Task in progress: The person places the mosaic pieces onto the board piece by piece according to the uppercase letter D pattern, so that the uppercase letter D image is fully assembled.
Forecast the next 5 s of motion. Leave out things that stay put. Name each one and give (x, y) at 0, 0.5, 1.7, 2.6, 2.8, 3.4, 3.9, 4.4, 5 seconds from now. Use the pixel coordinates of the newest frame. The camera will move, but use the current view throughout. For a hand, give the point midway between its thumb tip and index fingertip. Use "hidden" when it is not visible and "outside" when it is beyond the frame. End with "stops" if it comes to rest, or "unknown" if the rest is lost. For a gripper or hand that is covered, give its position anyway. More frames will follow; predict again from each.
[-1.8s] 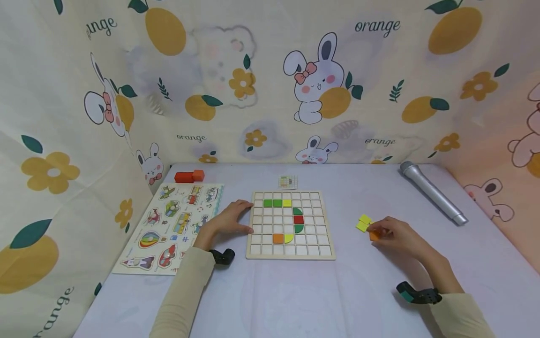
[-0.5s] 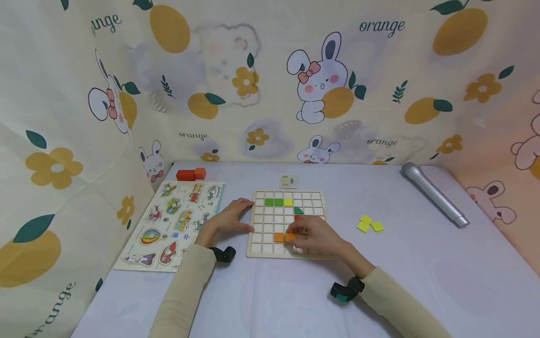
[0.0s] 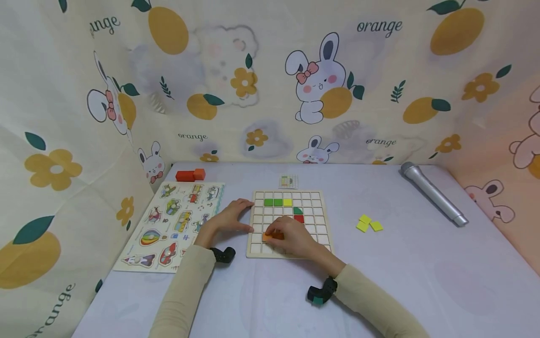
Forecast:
yellow square tile: (365, 219) (365, 219) (365, 219) (365, 219) (365, 219) (364, 218) (365, 217) (345, 210) (298, 217)
right hand: (271, 238) (272, 240) (338, 212) (366, 213) (367, 217) (368, 217) (369, 217) (349, 211) (301, 219)

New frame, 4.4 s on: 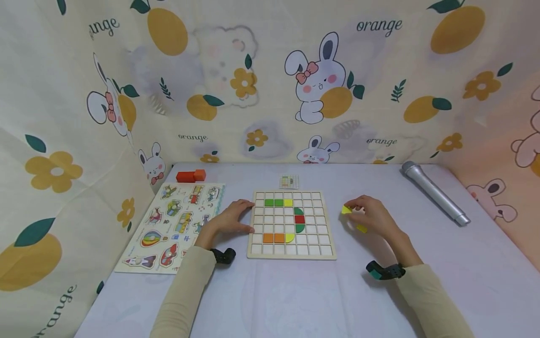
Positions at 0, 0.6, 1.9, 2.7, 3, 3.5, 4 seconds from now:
yellow square tile: (346, 210) (299, 218) (268, 228) stops
right hand: (350, 211) (302, 219) (274, 229) (300, 218) (323, 220) (353, 221) (360, 226)

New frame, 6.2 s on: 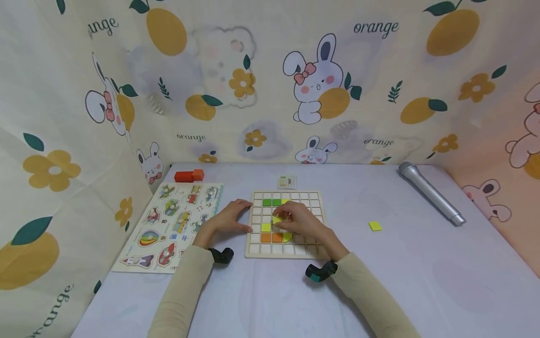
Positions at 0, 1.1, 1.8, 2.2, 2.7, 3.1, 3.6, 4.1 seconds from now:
yellow square tile: (277, 220) (266, 219) stops
yellow square tile: (375, 226) (375, 226) (375, 226) (375, 226) (375, 226) (374, 225) (361, 222) (310, 224)
right hand: (279, 221) (271, 217) (309, 206) (349, 214) (369, 223) (375, 226) (366, 222) (313, 224)

